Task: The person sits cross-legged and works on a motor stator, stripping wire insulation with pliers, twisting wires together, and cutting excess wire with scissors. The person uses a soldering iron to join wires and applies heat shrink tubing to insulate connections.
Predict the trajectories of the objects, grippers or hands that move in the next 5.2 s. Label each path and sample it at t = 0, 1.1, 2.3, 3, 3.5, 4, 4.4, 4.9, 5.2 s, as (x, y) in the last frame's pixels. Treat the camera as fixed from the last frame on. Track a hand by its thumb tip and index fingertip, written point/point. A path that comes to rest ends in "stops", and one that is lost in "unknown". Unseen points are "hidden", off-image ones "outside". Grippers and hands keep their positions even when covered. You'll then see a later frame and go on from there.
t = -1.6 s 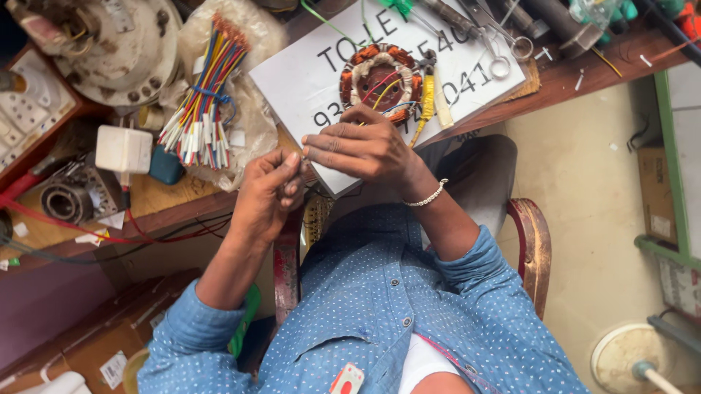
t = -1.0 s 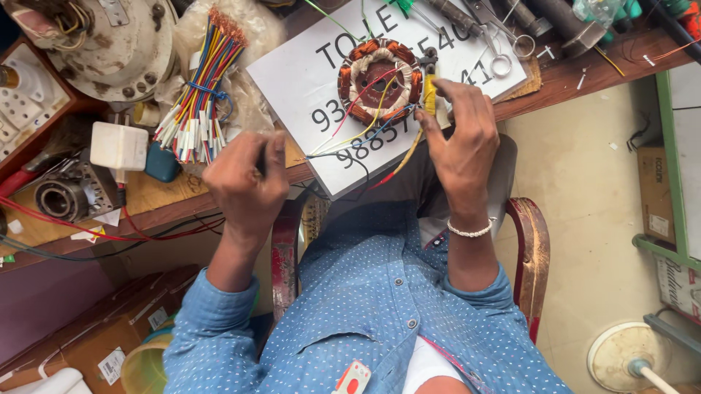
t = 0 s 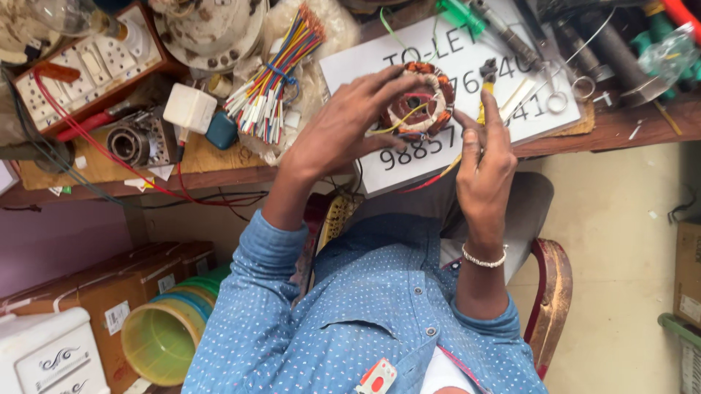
copper-wound motor stator: (416, 102) (453, 145) hidden hidden (500, 22) (475, 24) (484, 27) stops
yellow-handled soldering tool: (485, 96) (541, 99) (541, 99) (541, 99) (541, 99) (541, 99) (541, 99) (599, 1) (581, 10)
cream insulating sleeve: (518, 98) (518, 98) hidden hidden hidden (586, 34) hidden hidden hidden
left hand: (402, 143)/(414, 72) (463, 151)/(469, 129) unknown
right hand: (475, 127)/(489, 88) (485, 161)/(507, 137) unknown

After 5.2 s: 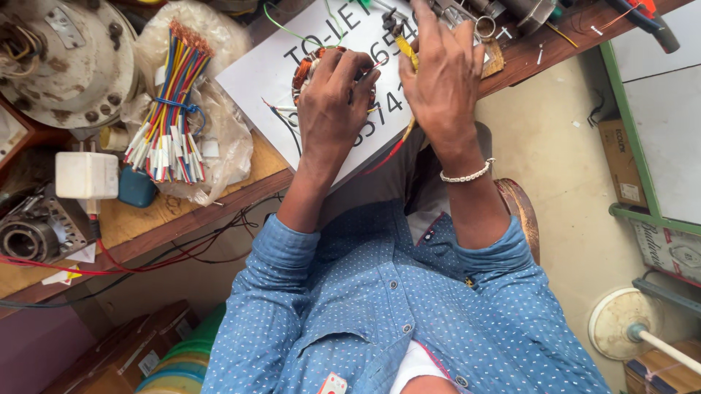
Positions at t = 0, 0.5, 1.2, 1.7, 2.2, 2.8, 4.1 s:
yellow-handled soldering tool: (405, 47) (427, 56) (404, 66) stops
right hand: (410, 55)/outside (430, 55)/(418, 48) (405, 61)/(398, 60) stops

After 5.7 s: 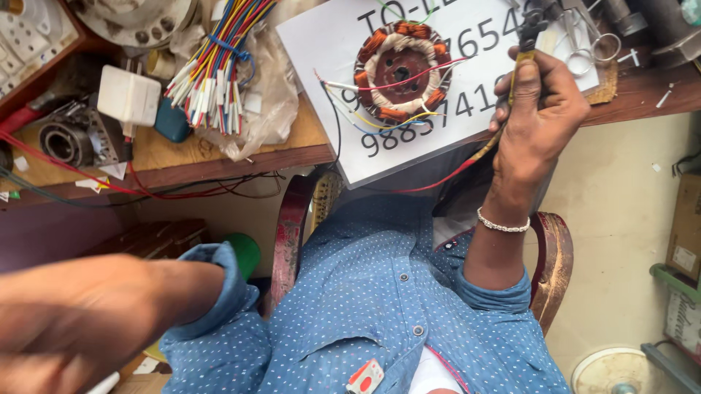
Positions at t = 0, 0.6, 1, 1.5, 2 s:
copper-wound motor stator: (402, 72) (402, 72) (435, 63) (445, 59) (445, 59)
yellow-handled soldering tool: (526, 57) (522, 61) (551, 62) (544, 152) (484, 166)
left hand: (132, 151)/outside (411, 61)/(413, 17) (444, 63)/(449, 34) (495, 199)/(513, 141) (487, 181)/(503, 168)
right hand: (524, 59)/(515, 54) (522, 67)/(516, 61) (562, 60)/(533, 64) (577, 156)/(554, 131) (551, 187)/(537, 127)

